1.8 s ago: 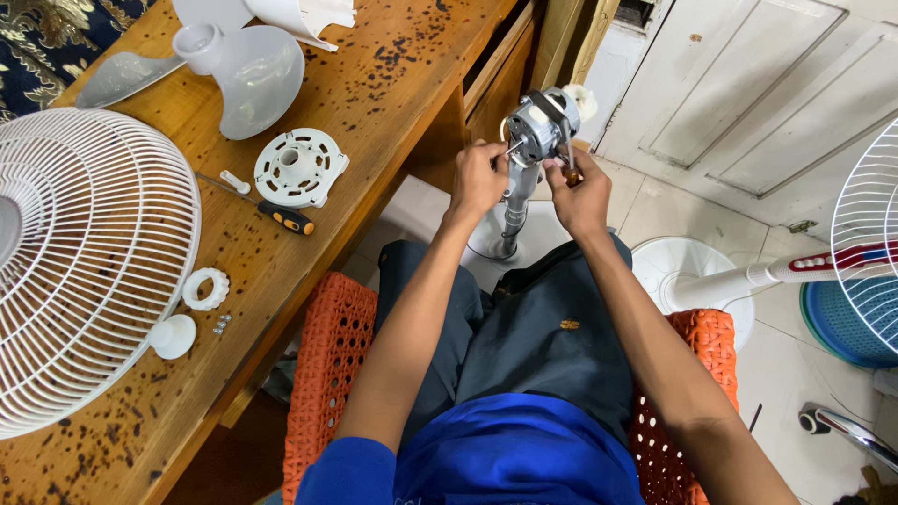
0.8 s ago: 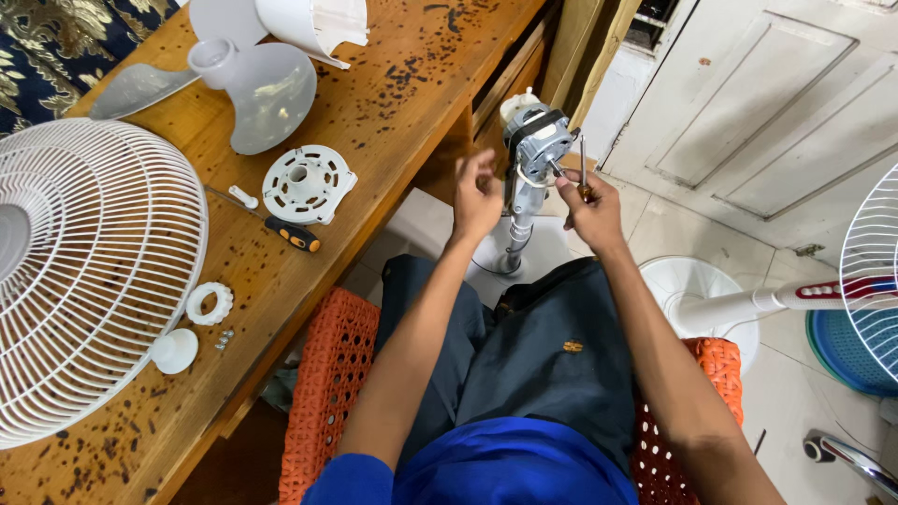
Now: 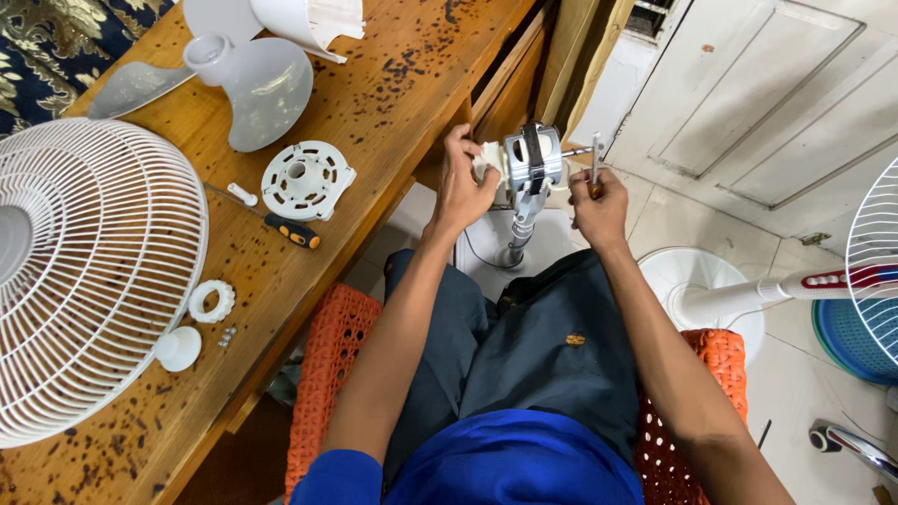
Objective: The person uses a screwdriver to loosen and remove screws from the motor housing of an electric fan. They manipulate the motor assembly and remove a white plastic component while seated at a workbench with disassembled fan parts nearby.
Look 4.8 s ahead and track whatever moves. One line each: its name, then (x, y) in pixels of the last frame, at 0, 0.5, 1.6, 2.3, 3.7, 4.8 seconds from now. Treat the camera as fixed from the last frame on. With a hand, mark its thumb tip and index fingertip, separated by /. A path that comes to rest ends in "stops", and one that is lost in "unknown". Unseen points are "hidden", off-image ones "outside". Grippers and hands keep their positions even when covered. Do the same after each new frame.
silver fan motor with white gearbox: (528, 159) (534, 178) (524, 151) (528, 151) (528, 138) (529, 140)
amber-handled screwdriver: (593, 171) (589, 182) (543, 204) (550, 206) (548, 188) (547, 194)
left hand: (491, 168)/(468, 127) (505, 200)/(503, 196) (505, 165)/(499, 166) (511, 173)/(507, 169) (514, 151)/(513, 150) (508, 153)/(511, 151)
right hand: (574, 176)/(575, 179) (564, 187)/(566, 190) (519, 203)/(510, 205) (535, 201)/(526, 203) (509, 197)/(522, 191) (523, 202)/(523, 189)

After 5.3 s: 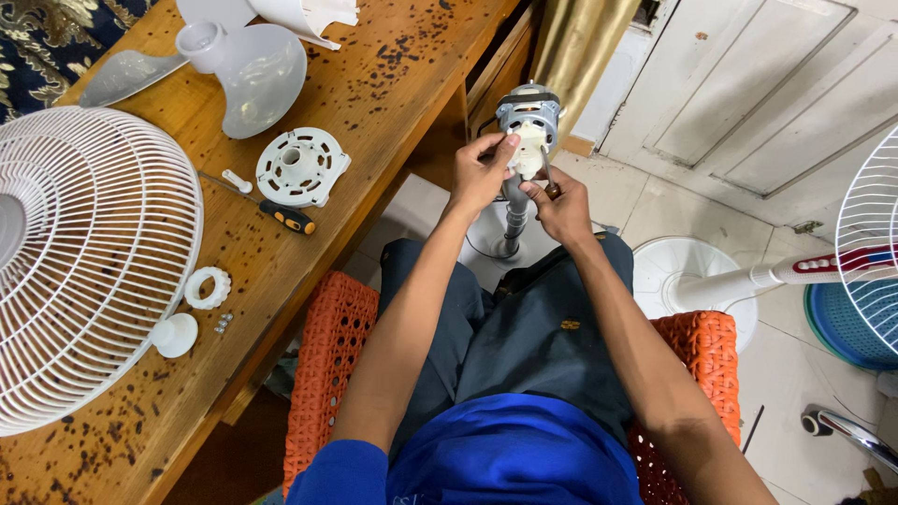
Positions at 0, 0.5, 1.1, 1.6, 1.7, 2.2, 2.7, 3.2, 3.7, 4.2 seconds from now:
amber-handled screwdriver: (549, 177) (561, 173) (562, 182) (561, 182) (558, 179) (555, 174) (573, 184) (563, 181) (562, 177) (562, 186)
left hand: (514, 140)/(516, 141) (509, 153)/(508, 143) (509, 160)/(504, 158) (501, 174)/(511, 175) (507, 183)/(516, 180) (519, 185)/(519, 177) (517, 183)/(512, 179) (516, 187)/(514, 183) (519, 181)/(517, 178) (519, 177)/(520, 173)
right hand: (522, 185)/(530, 177) (523, 185)/(526, 174) (528, 189)/(529, 177) (535, 189)/(530, 177) (529, 189)/(531, 187) (531, 187)/(532, 181) (546, 181)/(541, 174) (539, 181)/(533, 183) stops

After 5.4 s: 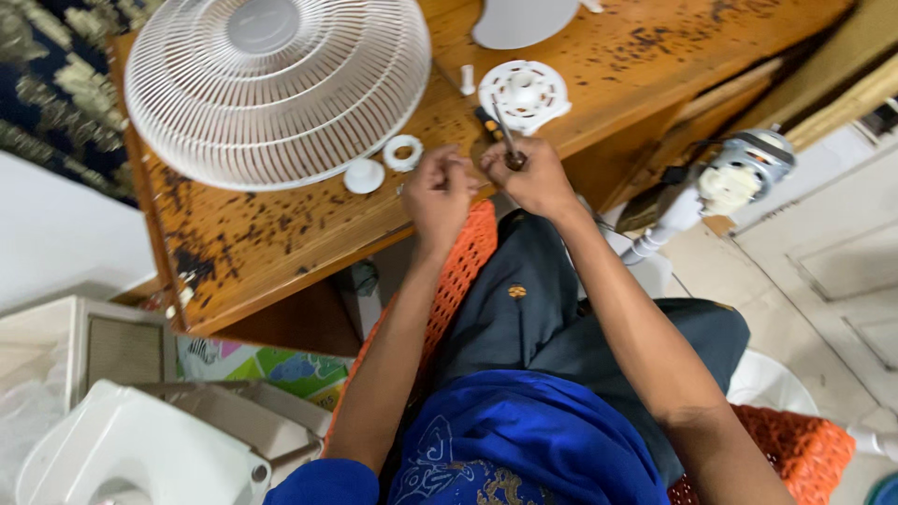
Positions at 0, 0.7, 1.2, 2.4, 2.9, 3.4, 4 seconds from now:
amber-handled screwdriver: (509, 143) (435, 149) (694, 216) (748, 235) (748, 229) (759, 222) (761, 208)
left hand: (453, 162)/(456, 151) (372, 168)/(376, 154) (609, 212)/(613, 204) (695, 228)/(690, 223) (692, 223)/(691, 216) (693, 223)/(684, 213) (692, 217)/(683, 212)
right hand: (490, 165)/(487, 164) (426, 173)/(424, 167) (650, 212)/(647, 208) (721, 220)/(712, 223) (718, 222)/(711, 226) (730, 210)/(723, 213) (728, 202)/(721, 199)

